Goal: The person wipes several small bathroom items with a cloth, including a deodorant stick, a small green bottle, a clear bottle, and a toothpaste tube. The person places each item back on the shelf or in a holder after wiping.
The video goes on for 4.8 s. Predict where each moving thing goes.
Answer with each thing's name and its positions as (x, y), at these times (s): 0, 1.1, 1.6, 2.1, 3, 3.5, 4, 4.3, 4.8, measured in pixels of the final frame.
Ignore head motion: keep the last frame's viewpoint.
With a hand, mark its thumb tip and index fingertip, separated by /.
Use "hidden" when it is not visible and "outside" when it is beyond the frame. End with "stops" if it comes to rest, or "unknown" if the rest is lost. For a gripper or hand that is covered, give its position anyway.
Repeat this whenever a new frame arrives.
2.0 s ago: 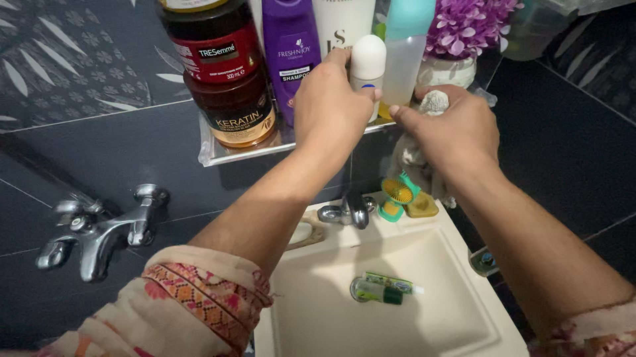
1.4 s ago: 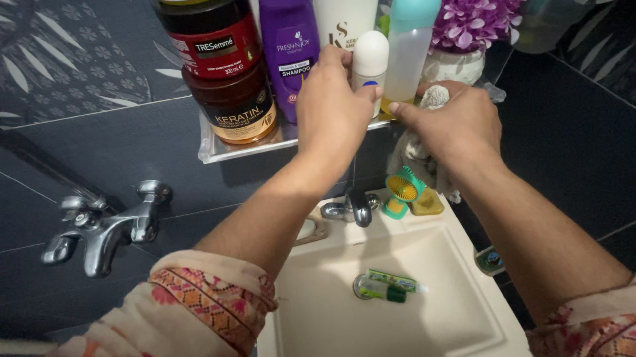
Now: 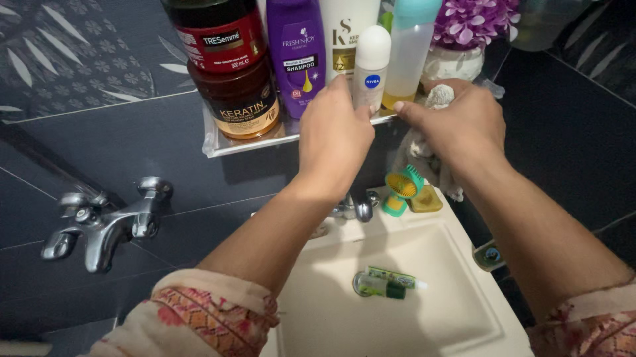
grey-white wiping cloth: (421, 149) (437, 212) (455, 286) (447, 322) (452, 326) (454, 295) (416, 273) (404, 270) (412, 266)
green Fa roll-on deodorant: (382, 288) (382, 288) (382, 288) (382, 288) (395, 293) (414, 284) (395, 293) (384, 297) (372, 273)
white Nivea roll-on deodorant: (371, 70) (354, 138) stops
left hand: (367, 109)/(349, 94) (387, 172)/(385, 151) (364, 258)/(368, 245) (373, 302)/(378, 292) (373, 296)/(377, 282) (413, 301)/(397, 281) (403, 280)/(398, 285) (392, 283)/(400, 281) (380, 282)/(380, 252)
right hand: (400, 113)/(432, 94) (414, 169)/(435, 156) (443, 254)/(471, 237) (445, 286)/(465, 287) (454, 291)/(460, 298) (471, 262)/(465, 269) (401, 278)/(404, 247) (396, 271)/(396, 255) (394, 235)/(397, 230)

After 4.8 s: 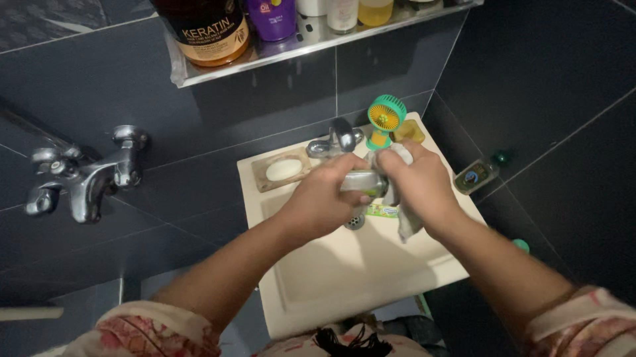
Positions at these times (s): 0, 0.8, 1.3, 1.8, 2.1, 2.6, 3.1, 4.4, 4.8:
grey-white wiping cloth: (399, 183) (389, 190) (408, 175) (399, 166) (391, 176) (406, 181) (379, 158) (388, 160) (355, 181)
green Fa roll-on deodorant: (362, 182) (350, 215) (364, 193) (360, 198) (350, 210) (359, 185) (353, 203) (352, 171) (348, 154)
left hand: (368, 200)/(368, 172) (358, 188)/(367, 204) (373, 209)/(371, 185) (377, 206)/(358, 186) (352, 179)/(361, 212) (364, 188)/(356, 159) (374, 224)/(363, 197) (339, 159)/(363, 166) (341, 151)/(370, 153)
right hand: (383, 153)/(384, 151) (373, 190)/(377, 171) (389, 162)/(389, 163) (383, 169)/(384, 160) (369, 174)/(377, 160) (389, 149)/(386, 145) (366, 170)/(368, 154) (417, 132)/(401, 135) (355, 204)/(367, 166)

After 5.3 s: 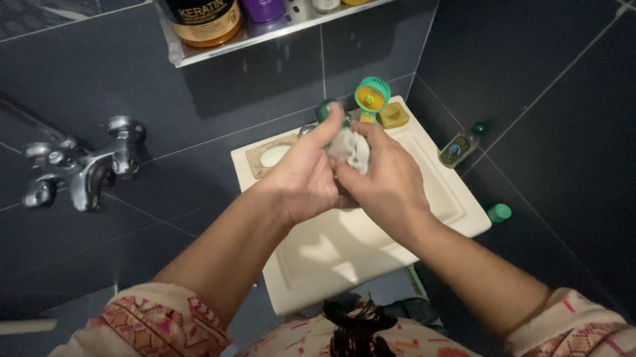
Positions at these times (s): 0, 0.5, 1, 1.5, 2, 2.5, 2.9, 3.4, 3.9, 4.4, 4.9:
grey-white wiping cloth: (349, 151) (335, 158) (346, 161) (342, 144) (355, 194) (351, 186) (355, 195) (375, 217) (374, 200) (392, 182) (338, 164)
green Fa roll-on deodorant: (333, 119) (307, 129) (314, 134) (323, 123) (340, 140) (341, 158) (338, 156) (342, 161) (343, 154) (341, 165) (320, 149)
left hand: (331, 112)/(368, 142) (319, 114)/(322, 131) (317, 110)/(322, 124) (332, 122)/(333, 118) (340, 128)/(346, 116) (346, 140)/(330, 156) (343, 146)/(336, 139) (337, 150)/(347, 134) (347, 157)/(341, 128) (343, 159)/(323, 142) (328, 149)/(320, 142)
right hand: (333, 161)/(357, 122) (332, 178)/(344, 141) (334, 180)/(349, 146) (333, 149)/(343, 123) (340, 191)/(329, 183) (351, 199)/(366, 172) (346, 201)/(350, 173) (372, 196)/(352, 195) (357, 191)/(349, 190) (378, 185)/(392, 165) (326, 183)/(336, 132)

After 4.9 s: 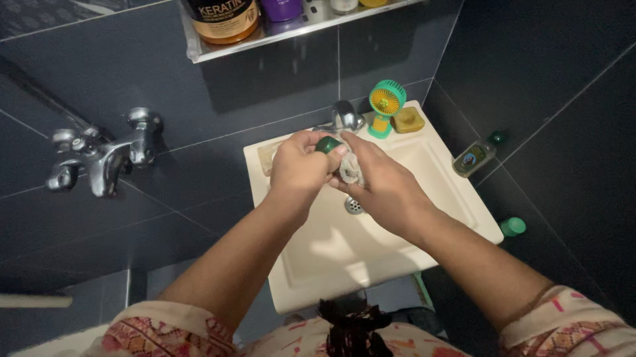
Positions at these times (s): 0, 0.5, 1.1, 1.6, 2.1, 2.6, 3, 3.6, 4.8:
grey-white wiping cloth: (349, 167) (377, 188) (350, 179) (369, 179) (351, 182) (375, 187) (349, 124) (370, 160) (384, 165)
green Fa roll-on deodorant: (331, 150) (340, 161) (338, 154) (337, 158) (337, 156) (328, 152) (325, 151) (350, 161) (365, 153)
left hand: (339, 150)/(332, 143) (332, 139)/(322, 132) (338, 142)/(319, 139) (333, 138)/(316, 144) (344, 147)/(323, 140) (313, 124)/(308, 137) (318, 135)/(321, 148) (347, 149)/(350, 162) (373, 163)/(364, 136)
right hand: (335, 185)/(349, 134) (361, 199)/(372, 161) (349, 194)/(353, 155) (357, 194)/(372, 154) (349, 199)/(353, 162) (359, 165)/(361, 161) (355, 123)/(369, 112) (378, 138)/(360, 148) (387, 117)/(378, 124)

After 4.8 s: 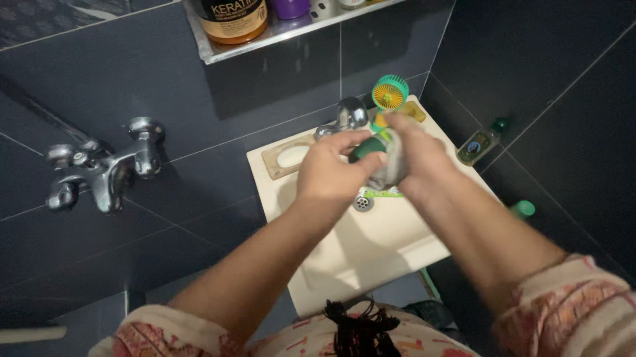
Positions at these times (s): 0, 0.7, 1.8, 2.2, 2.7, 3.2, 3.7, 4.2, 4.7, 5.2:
grey-white wiping cloth: (390, 161) (400, 163) (367, 155) (386, 186) (384, 190) (393, 183) (390, 192) (412, 116) (406, 1) outside
green Fa roll-on deodorant: (373, 149) (362, 147) (348, 160) (353, 163) (348, 159) (359, 135) (380, 114) outside outside outside
left hand: (381, 158)/(370, 133) (350, 144)/(348, 149) (360, 167)/(349, 147) (354, 168)/(347, 144) (344, 166)/(343, 139) (348, 136)/(342, 125) (397, 129)/(378, 94) (367, 1)/outside outside outside
right hand: (391, 113)/(381, 121) (391, 116)/(380, 120) (373, 141)/(374, 150) (380, 137)/(389, 150) (378, 137)/(382, 149) (395, 119)/(380, 127) (403, 120)/(386, 141) (395, 71)/(408, 59) outside outside

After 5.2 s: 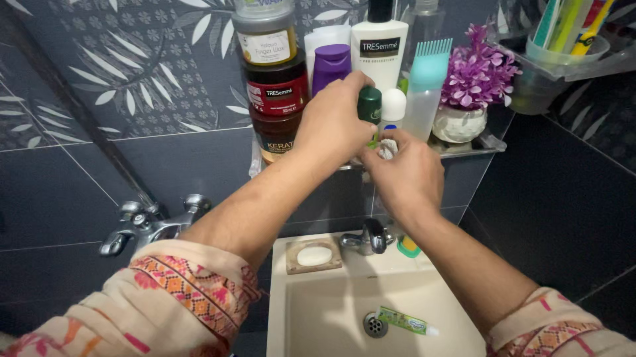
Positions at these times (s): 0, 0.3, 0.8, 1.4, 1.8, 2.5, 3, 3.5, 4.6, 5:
grey-white wiping cloth: (387, 150) (386, 144) (385, 142) (400, 152) (410, 152) (407, 149) (409, 159) (432, 148) (427, 184) (427, 185)
left hand: (368, 127)/(367, 85) (368, 124)/(364, 83) (367, 124)/(370, 85) (366, 137)/(361, 114) (363, 150)/(346, 150) (364, 144)/(346, 144) (365, 147)/(345, 147) (365, 148)/(346, 149) (350, 150)/(338, 143) (354, 156)/(336, 151)
right hand: (358, 149)/(380, 140) (362, 141)/(381, 135) (366, 144)/(380, 133) (377, 145)/(400, 139) (388, 149)/(403, 143) (389, 146)/(400, 141) (390, 155)/(402, 147) (411, 140)/(433, 129) (415, 149)/(444, 138) (413, 149)/(440, 141)

